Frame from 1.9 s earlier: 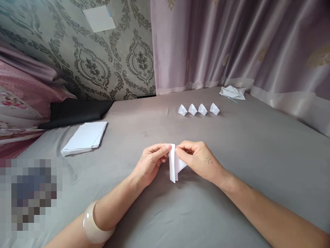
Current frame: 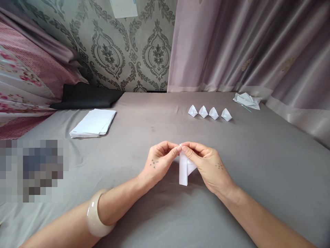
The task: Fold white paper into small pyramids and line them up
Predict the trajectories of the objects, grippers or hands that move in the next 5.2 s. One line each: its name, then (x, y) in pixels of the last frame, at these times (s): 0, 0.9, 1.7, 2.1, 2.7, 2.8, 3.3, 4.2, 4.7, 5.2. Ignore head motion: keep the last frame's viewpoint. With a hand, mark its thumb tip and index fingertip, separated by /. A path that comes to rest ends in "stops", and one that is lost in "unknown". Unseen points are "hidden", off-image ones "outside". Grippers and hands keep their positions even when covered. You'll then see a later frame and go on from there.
folded white paper: (185, 166) (188, 167) (187, 174) (197, 165) (191, 141) (191, 141) (183, 150) (185, 152) (186, 156) (187, 160)
left hand: (183, 147)/(182, 152) (182, 148)/(179, 153) (183, 146)/(173, 159) (178, 153)/(184, 147) (186, 153)/(182, 158) (187, 155)/(183, 159) (180, 144)/(180, 145) (181, 146)/(186, 146) (182, 148)/(186, 147) (182, 148)/(186, 149)
right hand: (183, 146)/(180, 147) (182, 149)/(181, 154) (179, 153)/(182, 163) (183, 151)/(190, 156) (186, 143)/(188, 149) (185, 144)/(192, 153) (180, 152)/(182, 160) (188, 148)/(186, 148) (188, 149)/(185, 152) (191, 150)/(185, 151)

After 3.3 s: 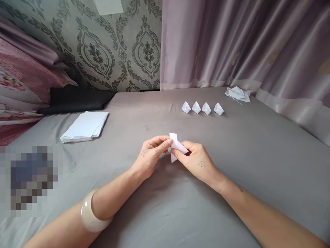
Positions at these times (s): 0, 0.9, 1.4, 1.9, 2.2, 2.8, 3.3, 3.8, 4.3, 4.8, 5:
folded white paper: (176, 146) (178, 148) (179, 152) (180, 155) (180, 154) (176, 151) (175, 149) (179, 152) (176, 153) stops
right hand: (173, 148)/(176, 156) (180, 143)/(179, 144) (180, 144)/(178, 147) (183, 146)/(178, 147) (185, 146)/(177, 146) (184, 149)/(171, 143) (181, 151)/(173, 150) (178, 143)/(176, 150) (181, 148)/(172, 142) (177, 145)/(171, 141) (175, 145)/(171, 142)

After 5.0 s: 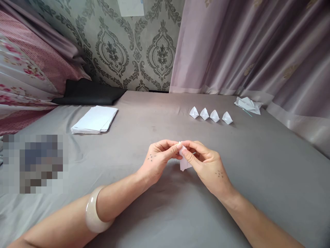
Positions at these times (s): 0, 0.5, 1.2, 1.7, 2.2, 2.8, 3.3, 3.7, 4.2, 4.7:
folded white paper: (184, 159) (185, 160) (186, 172) (185, 175) (190, 157) (190, 152) stops
left hand: (182, 145)/(183, 149) (182, 146)/(181, 145) (186, 150)/(175, 158) (184, 150)/(166, 159) (191, 161)/(188, 163) (190, 168)/(189, 151) (189, 161)/(189, 156) (188, 158)/(185, 158) (187, 155)/(182, 159) (187, 154)/(181, 160)
right hand: (184, 150)/(179, 146) (184, 148)/(178, 145) (180, 155)/(181, 160) (179, 156)/(187, 166) (191, 144)/(193, 154) (194, 142)/(195, 152) (194, 140)/(195, 151) (193, 141)/(195, 153) (191, 140)/(192, 152) (191, 140)/(190, 150)

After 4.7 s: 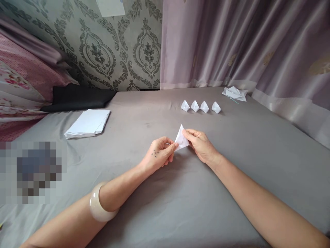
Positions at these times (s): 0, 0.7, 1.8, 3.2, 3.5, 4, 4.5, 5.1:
folded white paper: (181, 139) (178, 143) (174, 139) (169, 146) (171, 148) (178, 147) (179, 149) (175, 142)
left hand: (180, 142)/(175, 149) (176, 139)/(178, 143) (169, 143)/(169, 144) (165, 145)/(172, 137) (169, 145)/(171, 141) (180, 142)/(180, 143) (177, 141)/(180, 148) (173, 135)/(178, 141)
right hand: (182, 130)/(182, 139) (182, 131)/(179, 140) (177, 141)/(173, 144) (179, 134)/(172, 136) (177, 135)/(172, 136) (180, 136)/(179, 142) (179, 138)/(179, 143) (179, 139)/(175, 141)

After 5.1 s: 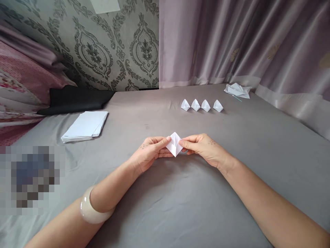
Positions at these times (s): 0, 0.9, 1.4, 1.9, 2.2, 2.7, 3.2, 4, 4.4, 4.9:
left hand: (172, 137)/(177, 143) (171, 141)/(163, 150) (165, 143)/(169, 145) (164, 151)/(168, 153) (170, 151)/(169, 151) (164, 145)/(165, 149) (164, 143)/(165, 147) (164, 143)/(163, 147) (165, 143)/(162, 147) (164, 143)/(173, 146)
right hand: (179, 142)/(175, 144) (177, 141)/(178, 141) (180, 146)/(172, 146) (185, 152)/(171, 149) (184, 152)/(170, 148) (178, 146)/(177, 149) (178, 142)/(178, 148) (177, 142)/(182, 149) (178, 141)/(182, 148) (184, 137)/(181, 136)

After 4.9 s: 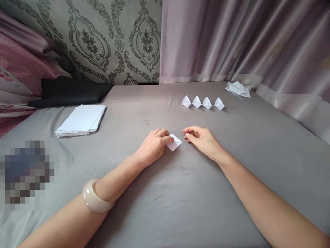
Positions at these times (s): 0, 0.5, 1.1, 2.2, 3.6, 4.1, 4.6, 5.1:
folded white paper: (174, 143) (170, 142) (170, 142) (170, 141) (176, 145) (175, 132) (175, 137) (171, 139)
left hand: (165, 140)/(173, 143) (158, 143)/(163, 142) (163, 139)/(162, 142) (165, 147)/(165, 151) (175, 144)/(170, 142) (178, 138)/(176, 136) (169, 139)/(170, 140) (167, 143)/(166, 146)
right hand: (185, 134)/(182, 133) (176, 147)/(170, 144) (173, 148)/(170, 141) (171, 148)/(169, 138) (177, 144)/(174, 132) (179, 134)/(176, 133) (182, 136)/(176, 138) (178, 143)/(176, 146)

